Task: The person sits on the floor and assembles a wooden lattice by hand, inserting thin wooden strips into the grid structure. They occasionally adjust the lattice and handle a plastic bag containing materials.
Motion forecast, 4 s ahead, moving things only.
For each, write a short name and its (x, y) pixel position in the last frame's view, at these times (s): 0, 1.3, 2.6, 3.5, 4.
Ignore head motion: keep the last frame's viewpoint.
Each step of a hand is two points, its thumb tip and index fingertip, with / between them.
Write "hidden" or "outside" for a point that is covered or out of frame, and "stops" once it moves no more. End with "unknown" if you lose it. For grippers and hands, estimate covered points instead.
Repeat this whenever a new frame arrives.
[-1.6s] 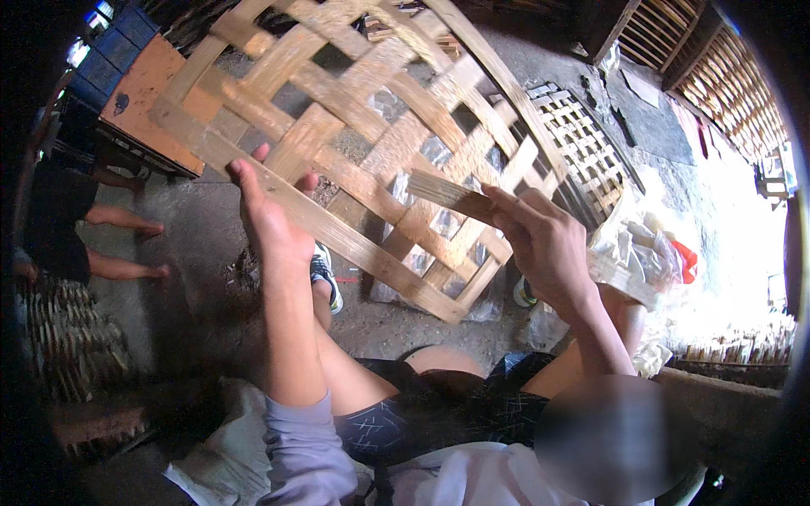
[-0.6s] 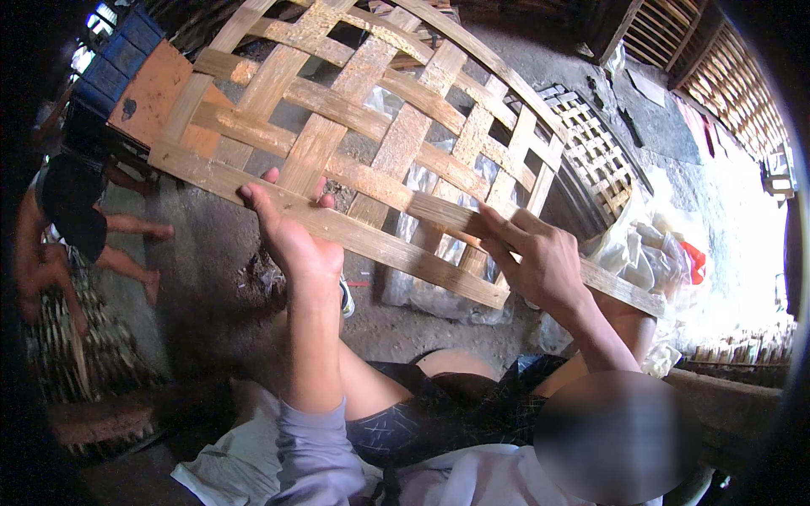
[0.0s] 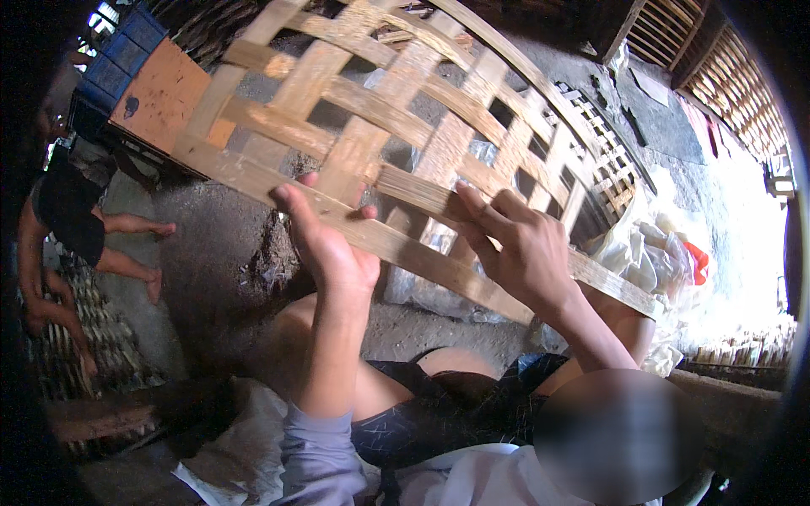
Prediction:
woven bamboo lattice tray: (400, 137) (380, 127) (434, 177) (419, 159) (425, 162)
long flat bamboo strip: (525, 235) (575, 221) (607, 207) (604, 219) (586, 213)
left hand: (269, 190)/(305, 177) (223, 187)/(256, 175) (298, 168)/(333, 170) (281, 182)/(316, 176) (289, 171)/(325, 171)
right hand: (473, 231)/(462, 191) (515, 215)/(509, 182) (550, 211)/(554, 198) (540, 206)/(549, 192) (515, 216)/(523, 205)

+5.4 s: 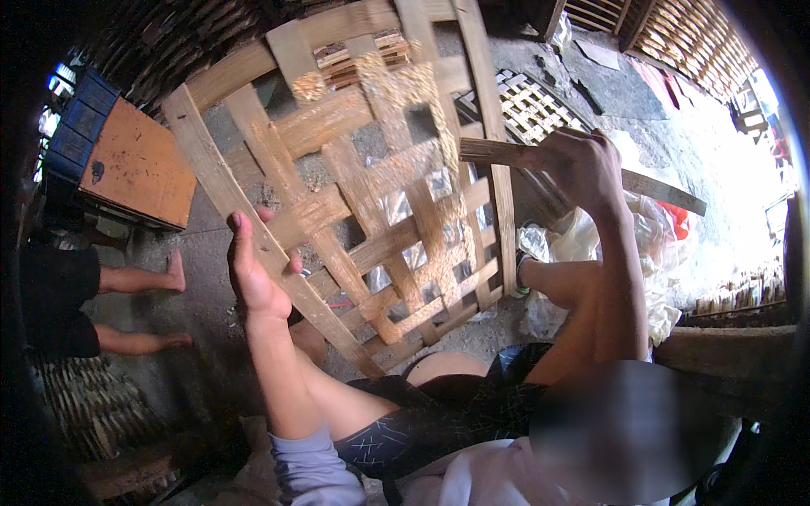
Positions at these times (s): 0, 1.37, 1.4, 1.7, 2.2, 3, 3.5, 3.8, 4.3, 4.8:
woven bamboo lattice tray: (370, 177) (368, 187) (366, 185) (380, 180) (375, 183) (369, 185) (356, 181) (362, 176) (354, 172) (358, 165)
long flat bamboo strip: (590, 167) (561, 173) (550, 172) (545, 168) (578, 157) (542, 184) (555, 204) (543, 197) (530, 193) (591, 160)
left hand: (227, 216)/(260, 215) (232, 222)/(261, 221) (233, 221)/(262, 220) (245, 213)/(270, 211) (234, 220)/(263, 216) (232, 222)/(262, 219) (222, 233)/(253, 223) (232, 235)/(259, 226) stops
right hand: (535, 156)/(540, 151) (503, 163)/(503, 160) (492, 166)/(494, 164) (498, 159)/(494, 155) (518, 144)/(521, 137) (464, 183)/(479, 173) (514, 174)/(497, 138) (506, 168)/(488, 133) (477, 158)/(483, 117) (550, 128)/(545, 73)

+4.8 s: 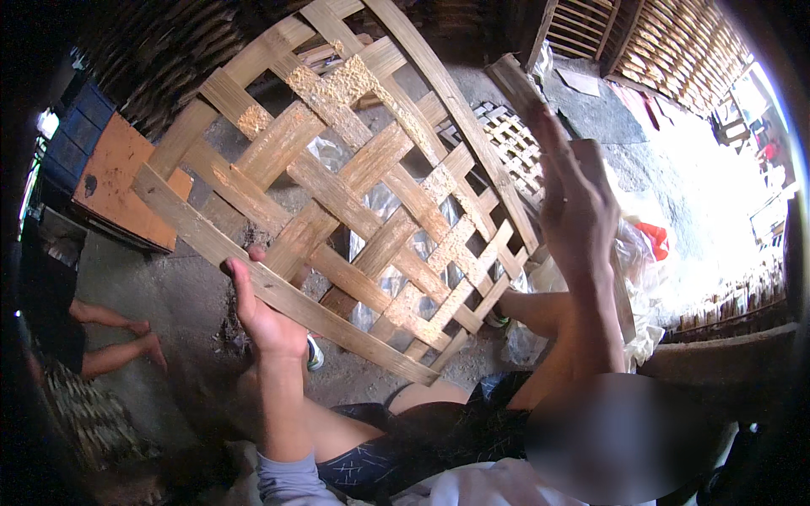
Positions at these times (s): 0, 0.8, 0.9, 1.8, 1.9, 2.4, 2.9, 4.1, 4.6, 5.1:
woven bamboo lattice tray: (354, 196) (360, 192) (353, 188) (352, 180) (356, 182) (380, 200) (383, 203) (391, 208) (395, 216) (385, 207)
long flat bamboo strip: (582, 190) (526, 227) (533, 241) (531, 225) (524, 211) (596, 196) (574, 179) (588, 180) (579, 194) (586, 187)
left hand: (222, 262)/(255, 254) (226, 269)/(251, 240) (223, 270)/(249, 241) (241, 274)/(270, 253) (242, 264)/(270, 247) (248, 258)/(273, 252) (260, 249)/(282, 248) (270, 254)/(293, 253) (260, 253)/(283, 253) (242, 247)/(264, 242)
right hand: (543, 161)/(541, 109) (487, 205)/(465, 152) (495, 214)/(473, 168) (487, 197)/(469, 147) (479, 182)/(466, 138) (547, 169)/(543, 156) (520, 168)/(517, 160) (532, 163)/(534, 156) (511, 184)/(512, 173) (517, 171)/(521, 169)

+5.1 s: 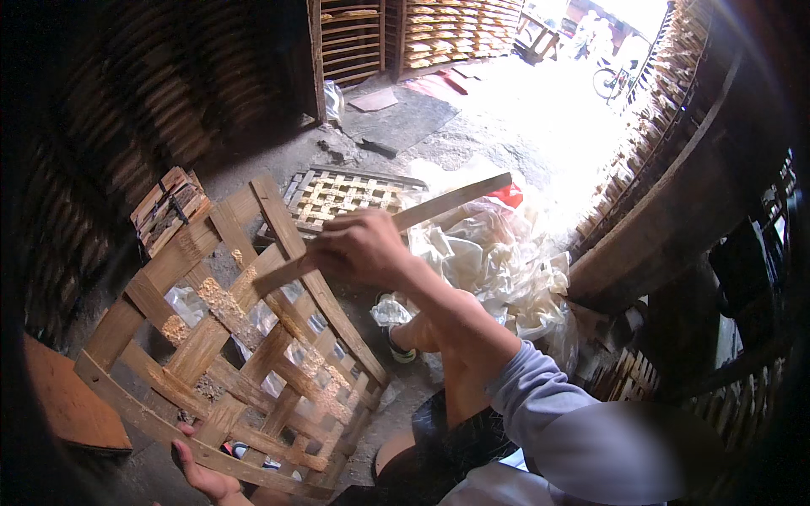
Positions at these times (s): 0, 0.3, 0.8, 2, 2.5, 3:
woven bamboo lattice tray: (243, 344) (242, 353) (234, 361) (245, 350) (245, 350) (252, 351)
long flat bamboo strip: (382, 228) (376, 229) (363, 248) (390, 224) (388, 214) (377, 238)
left hand: (165, 438)/(178, 425) (174, 441)/(191, 428) (178, 439)/(194, 427) (180, 434)/(196, 423) (183, 434)/(200, 424) (186, 430)/(204, 417)
right hand: (312, 260)/(315, 254) (309, 265)/(308, 254) (311, 270)/(303, 265) (335, 228)/(339, 219) (330, 224)/(328, 217) (331, 235)/(326, 225)

